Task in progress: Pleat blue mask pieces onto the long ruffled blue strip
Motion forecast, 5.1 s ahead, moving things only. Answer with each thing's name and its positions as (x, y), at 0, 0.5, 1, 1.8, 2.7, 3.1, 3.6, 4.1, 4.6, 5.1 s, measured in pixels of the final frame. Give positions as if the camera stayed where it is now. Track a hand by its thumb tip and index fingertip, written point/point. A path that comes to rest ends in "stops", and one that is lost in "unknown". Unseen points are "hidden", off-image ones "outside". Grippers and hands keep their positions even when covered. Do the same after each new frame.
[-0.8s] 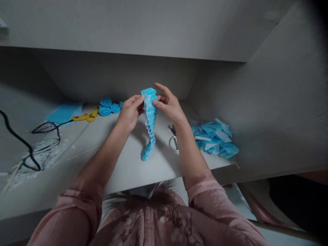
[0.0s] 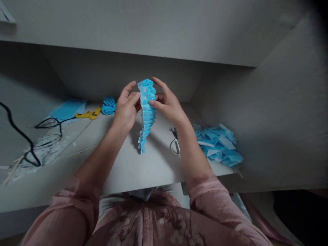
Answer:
long ruffled blue strip: (148, 111) (146, 107) (148, 106) (148, 106) (144, 105) (147, 105) stops
left hand: (141, 88)/(134, 83) (142, 92)/(133, 84) (147, 97)/(135, 83) (142, 92)/(135, 83) (140, 98)/(131, 82) (141, 95)/(136, 84) (136, 91)/(132, 83) (142, 100)/(133, 84) (143, 101)/(136, 84) (142, 96)/(137, 84)
right hand: (145, 100)/(150, 80) (150, 93)/(151, 78) (147, 97)/(151, 76) (146, 96)/(151, 78) (151, 93)/(152, 78) (146, 98)/(152, 76) (146, 98)/(150, 80) (147, 97)/(150, 81) (151, 92)/(153, 79) (145, 98)/(151, 79)

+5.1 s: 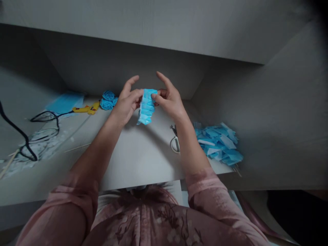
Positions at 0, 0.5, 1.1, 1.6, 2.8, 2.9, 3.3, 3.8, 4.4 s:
long ruffled blue strip: (148, 101) (145, 99) (145, 97) (148, 100) (151, 89) (149, 94) (144, 119) (142, 124) (145, 125)
left hand: (143, 90)/(139, 78) (143, 91)/(134, 74) (142, 92)/(135, 77) (143, 94)/(138, 79) (142, 74)/(148, 82) (143, 83)/(147, 88) (138, 106)/(140, 111) (127, 111)/(128, 110) (135, 105)/(137, 105)
right hand: (147, 92)/(153, 72) (147, 94)/(150, 76) (151, 89)/(154, 74) (152, 90)/(155, 73) (152, 89)/(156, 70) (152, 98)/(155, 80) (149, 130)/(148, 117) (153, 134)/(152, 124) (153, 137)/(151, 125)

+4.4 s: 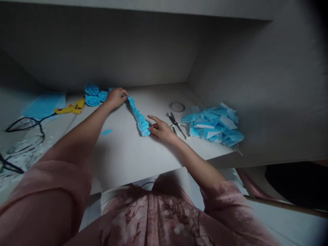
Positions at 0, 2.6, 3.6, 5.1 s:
long ruffled blue strip: (139, 117) (142, 107) stops
left hand: (125, 97)/(128, 97) (124, 76)/(121, 66) (131, 130)/(137, 129) (134, 133)/(140, 132)
right hand: (149, 129)/(146, 117) (147, 123)/(146, 110) (149, 123)/(145, 121) (151, 127)/(150, 130)

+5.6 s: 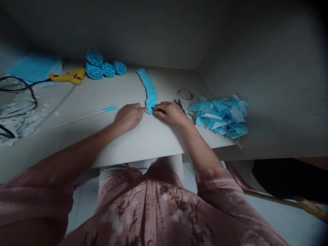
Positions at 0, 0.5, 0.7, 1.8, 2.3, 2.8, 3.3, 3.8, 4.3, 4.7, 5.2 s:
long ruffled blue strip: (150, 90) (150, 90) (150, 90) (150, 90) (150, 90) (150, 90) (150, 90) (151, 92) (143, 80) (138, 75) (138, 69)
left hand: (141, 112)/(147, 110) (141, 115)/(143, 117) (142, 114)/(143, 117) (141, 130)/(141, 135) (137, 129)/(144, 132) (141, 127)/(148, 131) (148, 132)/(153, 132) (147, 122)/(154, 124) (137, 63)/(137, 66) (130, 53)/(126, 59) (130, 55)/(128, 53)
right hand: (156, 111)/(155, 112) (157, 104)/(160, 111) (157, 103)/(162, 112) (172, 96)/(166, 90) (225, 97)/(232, 91) (233, 86)/(234, 82) (160, 67)/(158, 61) (145, 68)/(142, 66) (137, 55)/(135, 48) (135, 42)/(133, 38) (135, 44)/(134, 30)

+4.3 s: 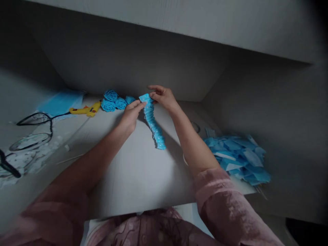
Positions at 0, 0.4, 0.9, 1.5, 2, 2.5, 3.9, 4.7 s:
long ruffled blue strip: (151, 121) (147, 121) (147, 119) (144, 115) (144, 112) (143, 108) (140, 108) (142, 107)
left hand: (147, 102)/(146, 105) (141, 97)/(137, 101) (141, 99)/(140, 97) (136, 88)/(137, 91) (137, 90)/(135, 87) (137, 90)/(133, 84) (136, 93)/(128, 79) (139, 93)/(133, 83)
right hand: (147, 95)/(146, 89) (146, 90)/(145, 84) (146, 92)/(146, 80) (145, 98)/(145, 82) (144, 98)/(145, 80) stops

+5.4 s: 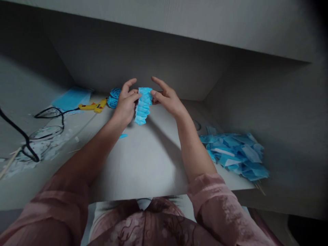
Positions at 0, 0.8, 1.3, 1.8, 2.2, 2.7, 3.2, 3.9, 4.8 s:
long ruffled blue strip: (144, 100) (146, 99) (146, 97) (146, 97) (143, 95) (142, 96) (157, 97) (139, 122) (147, 124)
left hand: (142, 92)/(136, 81) (139, 85)/(134, 78) (139, 85)/(134, 77) (137, 87)/(134, 75) (140, 94)/(131, 74) (127, 75)/(136, 75) (163, 82)/(164, 86) (128, 110)/(129, 110) (137, 103)/(140, 98)
right hand: (147, 91)/(149, 78) (145, 94)/(148, 77) (147, 94)/(148, 77) (145, 97)/(147, 77) (142, 101)/(148, 77) (145, 92)/(151, 65) (153, 104)/(168, 83) (148, 148)/(148, 126) (161, 121)/(160, 109)

